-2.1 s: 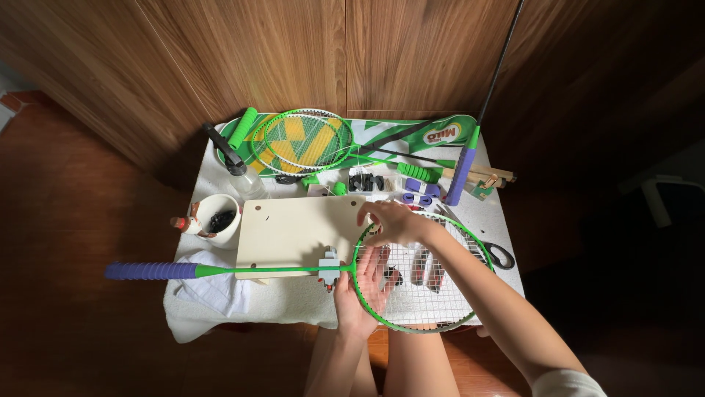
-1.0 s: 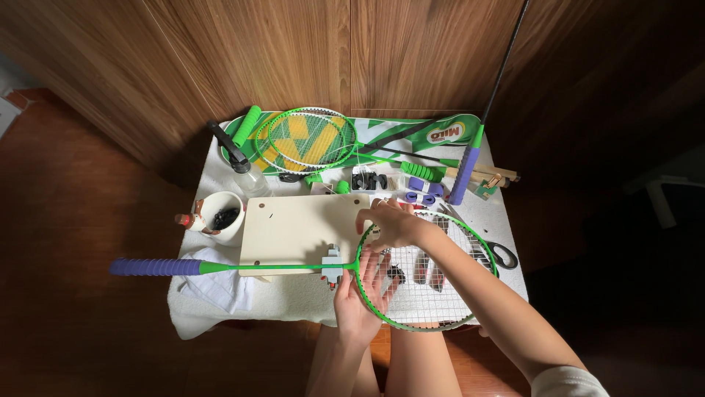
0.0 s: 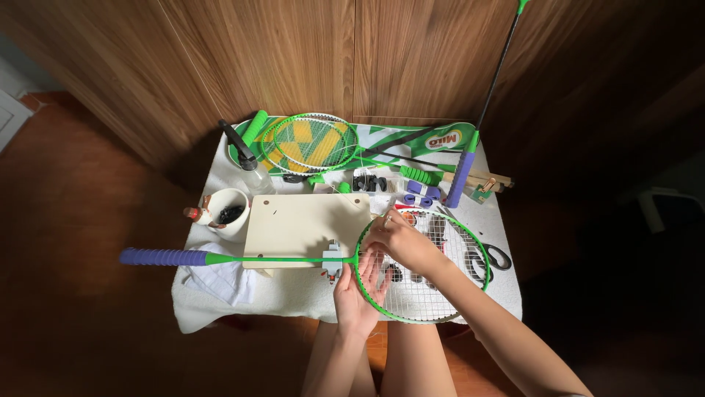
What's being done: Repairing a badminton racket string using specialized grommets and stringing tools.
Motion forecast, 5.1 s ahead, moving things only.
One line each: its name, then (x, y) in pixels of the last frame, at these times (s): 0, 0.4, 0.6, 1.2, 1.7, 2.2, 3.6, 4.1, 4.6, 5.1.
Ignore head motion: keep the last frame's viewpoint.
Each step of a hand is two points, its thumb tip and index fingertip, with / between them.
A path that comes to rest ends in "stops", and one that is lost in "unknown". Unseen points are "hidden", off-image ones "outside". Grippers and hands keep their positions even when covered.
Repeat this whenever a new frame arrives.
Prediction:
thin white racket string: (370, 244) (370, 244) (370, 243) (368, 247) (367, 248) (367, 250) (366, 258) (365, 262) stops
left hand: (345, 261)/(370, 246) (342, 263)/(370, 246) (343, 264)/(370, 247) (343, 264)/(368, 249) (344, 268)/(367, 254) (342, 271)/(362, 256) (351, 275)/(368, 260) (353, 278)/(365, 264) stops
right hand: (372, 251)/(366, 245) (372, 246)/(367, 244) (374, 246)/(367, 240) (368, 254)/(368, 241) (373, 256)/(366, 238) (369, 257)/(363, 252) (369, 267)/(363, 247) (368, 270)/(363, 265) (372, 268)/(365, 266) (367, 271)/(365, 261)

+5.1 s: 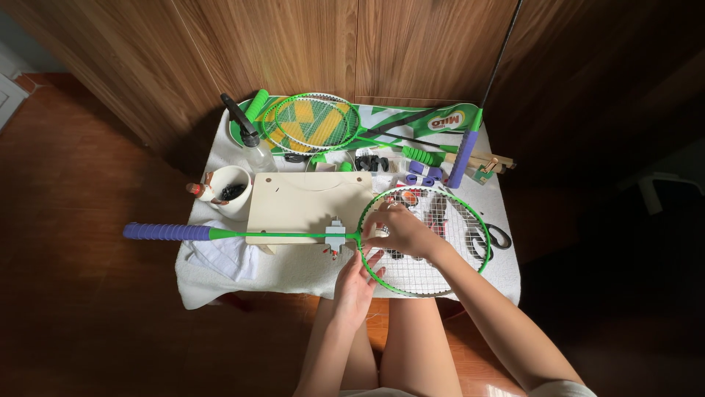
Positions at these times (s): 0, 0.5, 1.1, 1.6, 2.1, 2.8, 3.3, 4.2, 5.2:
thin white racket string: (367, 241) (365, 235) (366, 244) (367, 254) (366, 259) (366, 257) (364, 255) (367, 251) (371, 281)
left hand: (355, 254)/(367, 245) (355, 258)/(365, 245) (351, 263)/(365, 251) (357, 265)/(366, 254) (359, 265)/(369, 256) (357, 265)/(369, 255) (356, 271)/(365, 263) (342, 268)/(358, 254) (361, 270)/(359, 263)
right hand: (368, 247)/(366, 237) (367, 242)/(364, 231) (367, 252)/(364, 233) (369, 256)/(366, 252) (375, 259)/(368, 256) (367, 256)/(372, 248) (369, 264)/(364, 244) (372, 256)/(366, 246) (388, 292)/(379, 292)

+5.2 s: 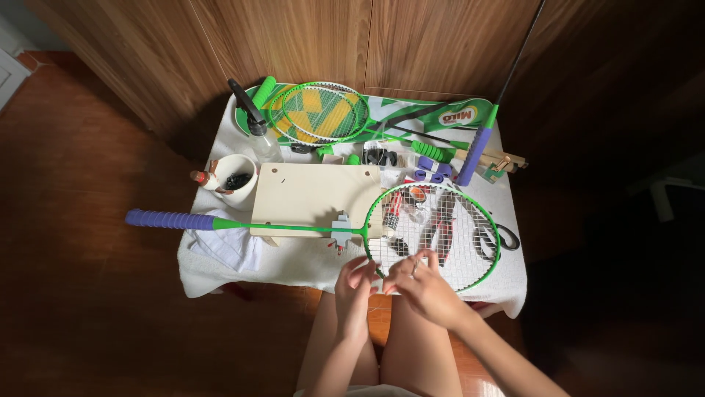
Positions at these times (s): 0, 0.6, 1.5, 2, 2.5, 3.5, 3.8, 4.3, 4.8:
thin white racket string: (380, 277) (391, 268) (385, 261) (383, 270) (388, 289) (383, 290) (385, 289) (387, 286) (389, 280)
left hand: (370, 265)/(368, 258) (391, 275)/(396, 274) (368, 266)/(382, 264) (381, 276)/(384, 275) (382, 287)/(383, 286) (380, 298)/(380, 293) (379, 297)/(381, 294) (384, 289)/(381, 285) (393, 282)/(385, 285)
right hand: (397, 289)/(389, 288) (400, 271)/(388, 262) (394, 260)/(391, 256) (390, 269)/(382, 255) (397, 288)/(394, 277) (394, 266)/(388, 263) stops

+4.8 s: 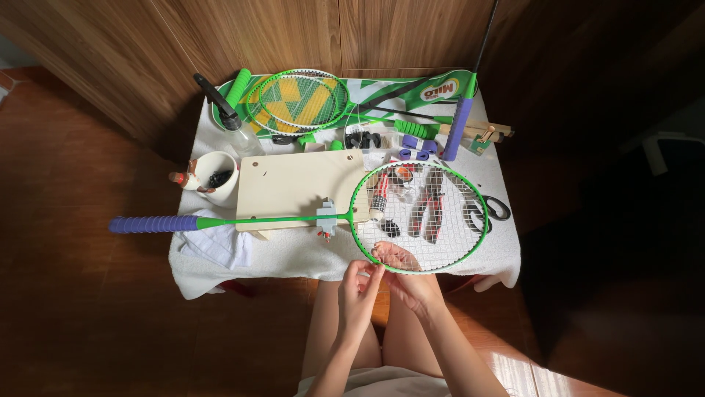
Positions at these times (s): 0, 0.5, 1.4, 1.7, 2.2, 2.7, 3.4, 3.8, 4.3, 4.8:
thin white racket string: (379, 266) (381, 264) (384, 265) (382, 264) (384, 267) (361, 261) (366, 265) (366, 261) (368, 284) (372, 289)
left hand: (382, 268)/(375, 271) (382, 268)/(377, 271) (385, 269)/(379, 271) (384, 268)/(378, 271) (384, 269)/(379, 271) (350, 253)/(355, 254) (364, 249)/(370, 254) (366, 246)/(371, 254) (365, 249)/(369, 255) (363, 249)/(366, 262)
right hand: (384, 252)/(378, 250) (382, 256)/(376, 255) (386, 253)/(380, 254) (381, 256)/(376, 257) (382, 258)/(379, 259) (371, 273)/(361, 269) (369, 271)/(366, 279) (373, 265)/(364, 263) (369, 311)/(367, 305) (379, 272)/(363, 264)

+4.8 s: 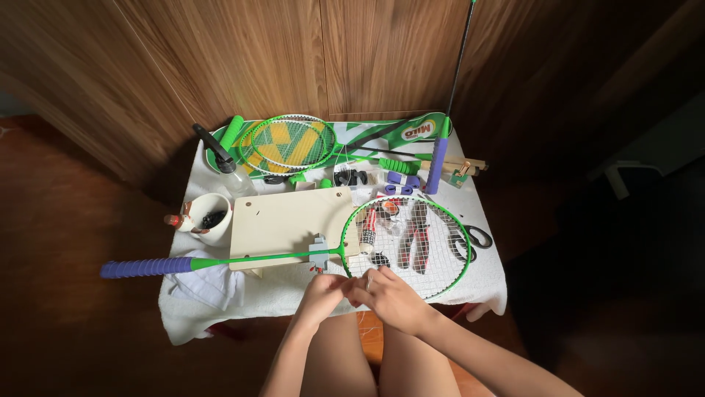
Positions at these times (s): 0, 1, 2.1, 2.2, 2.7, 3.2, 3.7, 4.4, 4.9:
thin white racket string: (362, 320) (359, 314) (338, 342) (344, 311) (348, 306) (365, 304) (364, 301) (363, 294) (361, 293)
left hand: (353, 281)/(356, 293) (357, 280)/(362, 285) (352, 278)/(358, 284) (353, 280)/(357, 285) (352, 278)/(358, 285) (366, 310)/(362, 318) (369, 310)/(370, 315) (359, 296)/(360, 313) (355, 295)/(358, 314)
right hand: (369, 303)/(353, 295) (360, 321)/(349, 322) (355, 302)/(337, 309) (357, 294)/(346, 297) (356, 320)/(347, 315) (380, 205)/(372, 194) (360, 210)/(364, 208) (386, 246)/(367, 252) (375, 259)/(362, 261)

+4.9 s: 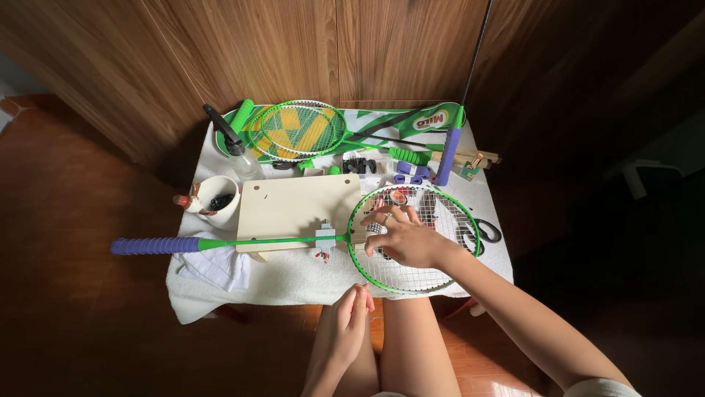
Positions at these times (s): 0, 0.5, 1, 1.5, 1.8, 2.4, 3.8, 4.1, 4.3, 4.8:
black-handled scissors: (471, 225) (471, 225) (471, 225) (471, 225) (471, 225) hidden (483, 236) (508, 265) (517, 357) hidden
thin white racket string: (367, 286) (367, 287) (366, 287) (368, 287) (367, 287) (373, 296) (348, 326) (348, 326) (358, 310) (349, 328)
left hand: (362, 288)/(364, 307) (364, 289)/(367, 310) (363, 291)/(365, 311) (366, 294)/(368, 311) (366, 294)/(367, 312) (385, 314)/(384, 321) unknown
right hand: (384, 252)/(371, 254) (390, 240)/(372, 242) (389, 222)/(373, 226) (389, 209)/(372, 213) (387, 214)/(375, 220) (368, 197)/(368, 199) (479, 246)/(492, 234) (501, 291)/(512, 288) (500, 382)/(494, 364) unknown

